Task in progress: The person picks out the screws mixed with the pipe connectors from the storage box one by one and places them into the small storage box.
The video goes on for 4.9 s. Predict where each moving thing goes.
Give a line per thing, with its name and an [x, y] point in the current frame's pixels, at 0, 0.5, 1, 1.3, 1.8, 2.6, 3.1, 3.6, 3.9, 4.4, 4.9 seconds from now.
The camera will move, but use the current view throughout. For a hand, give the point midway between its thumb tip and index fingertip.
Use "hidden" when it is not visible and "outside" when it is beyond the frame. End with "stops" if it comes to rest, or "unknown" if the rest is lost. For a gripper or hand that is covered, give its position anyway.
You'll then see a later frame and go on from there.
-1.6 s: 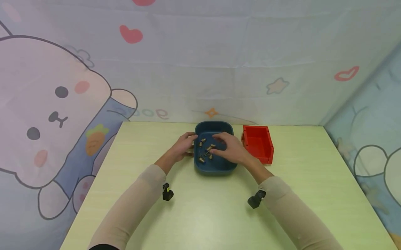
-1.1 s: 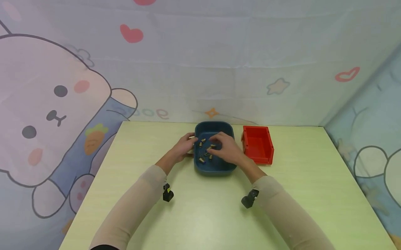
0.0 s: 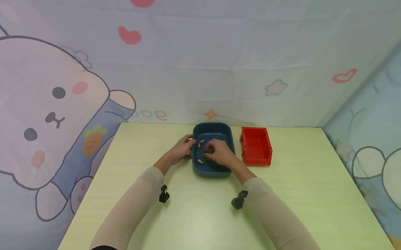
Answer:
small dark screw: hidden hidden hidden hidden hidden [205, 152] [204, 150] [205, 149] [207, 148] [213, 146] [220, 145]
right hand: [204, 152] [205, 153] [206, 153] [207, 153] [207, 154] [205, 152] [204, 150] [206, 148] [208, 148] [213, 146] [220, 145]

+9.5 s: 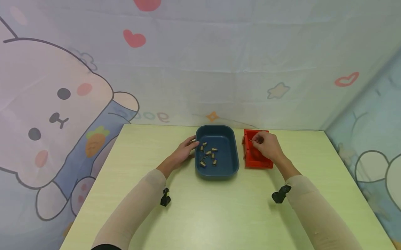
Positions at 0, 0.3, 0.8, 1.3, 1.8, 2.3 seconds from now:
right hand: [249, 141] [249, 141] [249, 140] [248, 140] [241, 137] [233, 137]

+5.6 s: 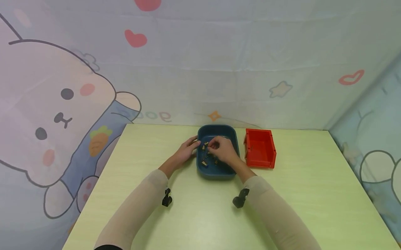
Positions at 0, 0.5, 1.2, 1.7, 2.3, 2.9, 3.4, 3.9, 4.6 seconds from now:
right hand: [207, 146] [206, 149] [206, 152] stops

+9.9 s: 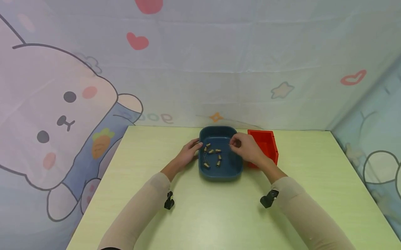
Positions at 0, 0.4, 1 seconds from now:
small dark screw: [229, 144] [233, 142] [240, 138]
right hand: [227, 145] [231, 142] [238, 139]

